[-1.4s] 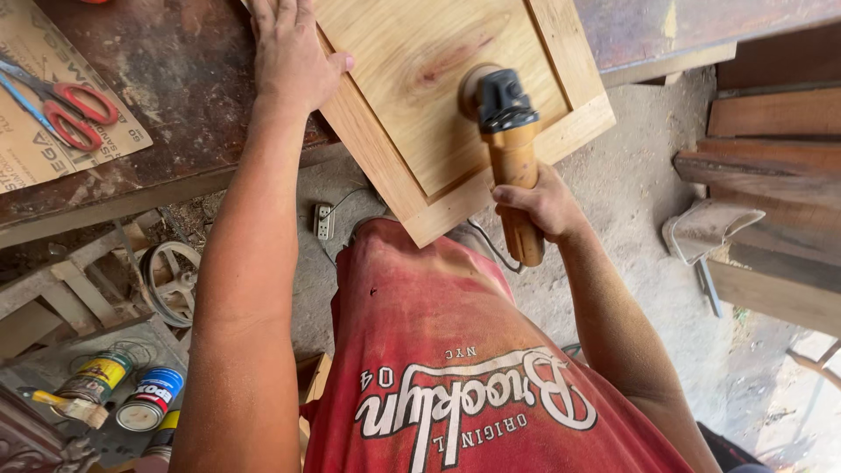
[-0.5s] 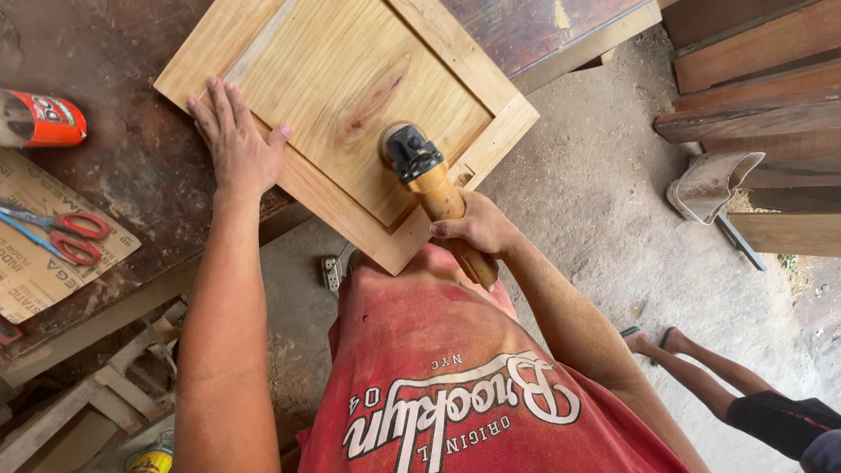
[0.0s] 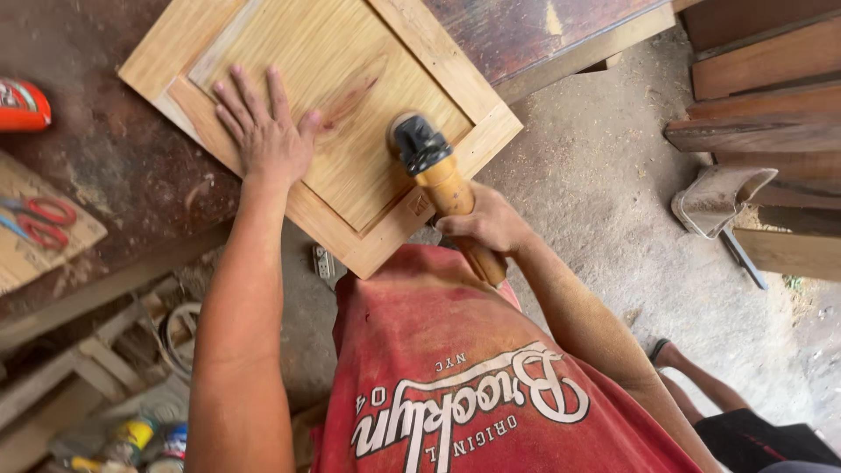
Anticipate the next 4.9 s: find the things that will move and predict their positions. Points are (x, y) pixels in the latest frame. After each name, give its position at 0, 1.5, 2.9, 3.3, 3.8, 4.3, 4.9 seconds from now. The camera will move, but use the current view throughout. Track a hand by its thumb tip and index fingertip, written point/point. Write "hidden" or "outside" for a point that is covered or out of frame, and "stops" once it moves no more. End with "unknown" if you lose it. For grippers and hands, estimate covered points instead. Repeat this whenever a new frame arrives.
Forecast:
light wooden cabinet door: (335, 102) (345, 110) (377, 44) (370, 32) (365, 49) (357, 74) (339, 68)
yellow and black angle grinder: (444, 187) (710, 150) (644, 255) (655, 296) (708, 159) (610, 53) (387, 57)
left hand: (314, 114)/(266, 71) (387, 224)/(388, 206) outside outside (424, 160)/(423, 92) (432, 209)/(437, 166) (431, 199)/(434, 155)
right hand: (444, 227)/(442, 200) (709, 135)/(680, 140) (659, 240)/(636, 232) (678, 286)/(645, 275) (719, 157)/(675, 148) (604, 91)/(574, 64) (378, 104)/(379, 80)

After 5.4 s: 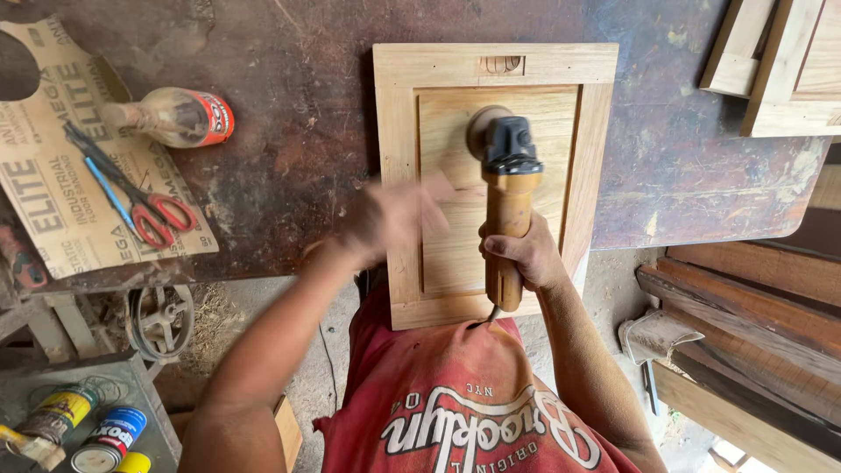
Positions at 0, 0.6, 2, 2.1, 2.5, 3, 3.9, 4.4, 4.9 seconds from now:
yellow and black angle grinder: (507, 204) (459, 176) (486, 180) (470, 180) (537, 169) (541, 166) (474, 199) (559, 260) (601, 293)
left hand: (434, 212)/(441, 185) (378, 76)/(362, 40) (374, 76)/(362, 36) (375, 75)/(361, 35) (373, 71)/(354, 37) (370, 68)/(349, 36) (370, 64)/(353, 19) (390, 87)/(357, 32) (560, 406)/(584, 394)
right hand: (487, 245)/(487, 225) (446, 219)/(450, 200) (469, 215)/(472, 197) (457, 216)/(464, 198) (514, 195)/(516, 187) (520, 194)/(516, 177) (468, 234)/(471, 217) (542, 302)/(536, 272) (587, 333)/(573, 295)

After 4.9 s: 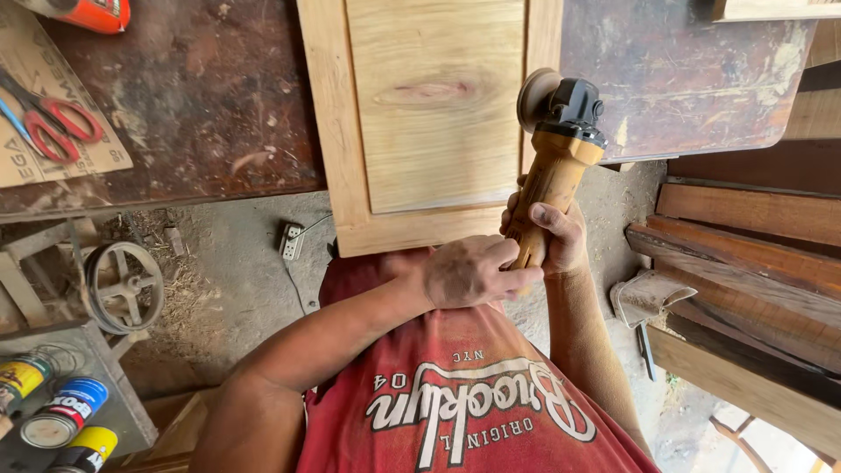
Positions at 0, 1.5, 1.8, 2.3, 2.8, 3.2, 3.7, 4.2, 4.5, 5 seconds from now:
yellow and black angle grinder: (552, 171) (650, 227) (587, 223) (393, 234) (475, 192) (541, 173) (456, 206) (560, 175) (480, 193) (570, 177)
left hand: (513, 296)/(536, 278) (584, 331)/(631, 310) (547, 328)/(570, 306) (316, 80)/(271, 25) (326, 90)/(272, 24) (326, 92)/(268, 23) (326, 85)/(272, 17) stops
right hand: (537, 213)/(526, 182) (642, 256)/(623, 220) (570, 255)/(558, 220) (387, 279)/(391, 246) (452, 228)/(466, 208) (517, 197)/(525, 184) (446, 233)/(452, 213) (537, 192)/(540, 187) (468, 224)/(475, 203) (542, 192)/(546, 185)

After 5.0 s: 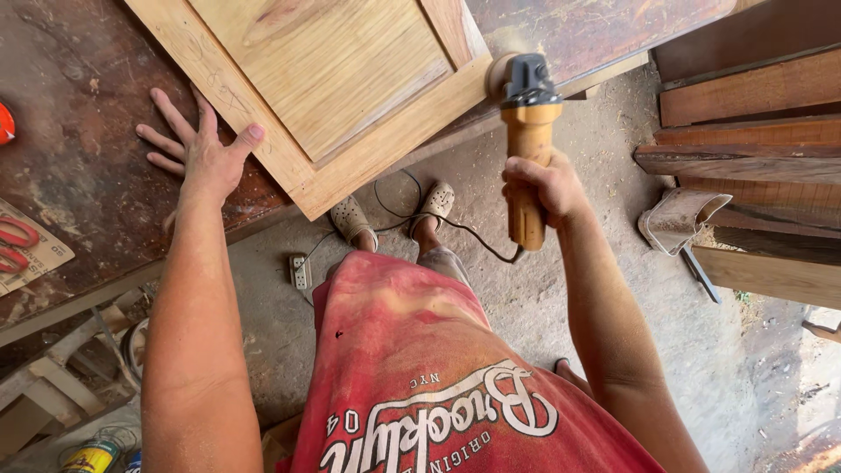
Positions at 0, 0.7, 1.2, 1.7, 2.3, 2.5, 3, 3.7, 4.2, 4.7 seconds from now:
yellow and black angle grinder: (528, 145) (514, 144) (359, 238) (335, 248) (374, 238) (346, 258) (434, 200) (357, 240) (365, 229) (335, 235)
left hand: (267, 131)/(202, 92) (262, 129)/(198, 85) (260, 129)/(207, 83) (256, 126)/(205, 84) (253, 125)/(204, 87) (251, 124)/(206, 85) (254, 124)/(213, 89) (247, 121)/(209, 91) (246, 115)/(210, 86) (245, 124)/(204, 88)
right hand: (503, 169)/(509, 160) (486, 170)/(490, 165) (351, 274)/(361, 249) (331, 279)/(341, 256) (365, 277)/(372, 252) (342, 294)/(348, 265) (417, 232)/(426, 217) (346, 280)/(358, 255) (357, 266)/(367, 243) (332, 273)/(341, 244)

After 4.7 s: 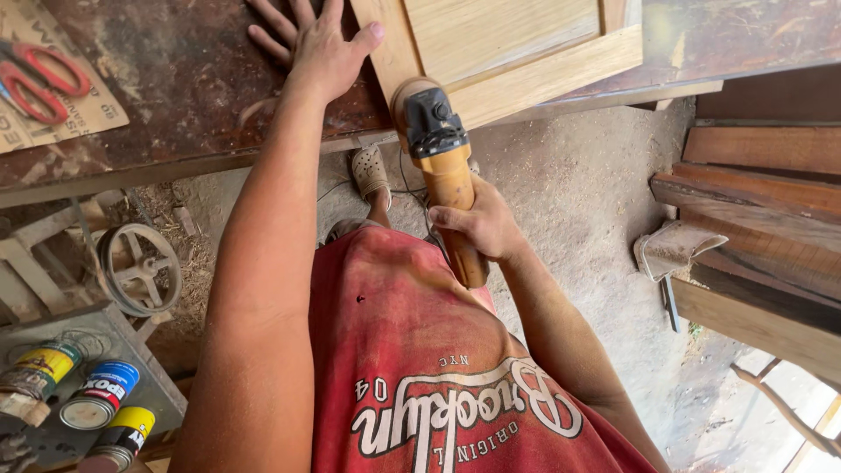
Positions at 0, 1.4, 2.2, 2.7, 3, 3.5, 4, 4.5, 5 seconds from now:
light wooden cabinet door: (499, 11) (499, 11) (499, 11) (499, 11) (499, 11) outside outside (540, 20) (521, 36)
yellow and black angle grinder: (447, 179) (453, 203) (550, 163) (589, 146) (619, 127) (633, 148) (659, 171) (734, 180) (725, 173)
left hand: (381, 32)/outside (377, 26)/outside (386, 34)/outside (388, 32)/outside (390, 35)/outside (447, 134)/(440, 80) (457, 160)/(455, 144) (526, 195)/(554, 170) (513, 188)/(512, 162)
right hand: (438, 216)/(445, 189) (443, 239)/(447, 207) (530, 195)/(532, 173) (568, 172)/(569, 154) (593, 152)/(593, 138) (616, 179)/(612, 162) (654, 213)/(645, 193) (719, 205)/(700, 178) (714, 203)/(693, 171)

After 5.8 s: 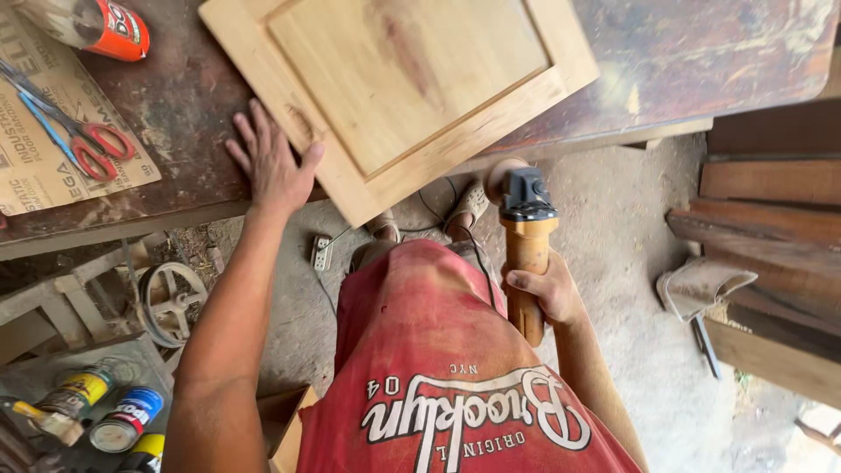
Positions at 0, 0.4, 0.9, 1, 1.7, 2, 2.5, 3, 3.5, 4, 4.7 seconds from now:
yellow and black angle grinder: (526, 244) (389, 239) (404, 217) (439, 198) (443, 180) (497, 158) (571, 137) (399, 211) (515, 159) (532, 146) (428, 191)
left hand: (321, 143)/(275, 111) (315, 117)/(268, 65) (320, 109)/(270, 58) (316, 108)/(269, 56) (313, 115)/(257, 60) (311, 115)/(258, 69) (314, 116)/(261, 65) (312, 113)/(255, 60) (315, 112)/(257, 59) (318, 114)/(263, 53) (322, 103)/(269, 52)
right hand: (513, 278)/(511, 260) (382, 274)/(384, 243) (391, 249)/(400, 219) (421, 226)/(428, 205) (424, 208)/(435, 189) (479, 181)/(489, 172) (549, 153)/(553, 151) (390, 236)/(399, 213) (498, 176)/(506, 171) (512, 167)/(515, 161) (409, 215)/(421, 205)

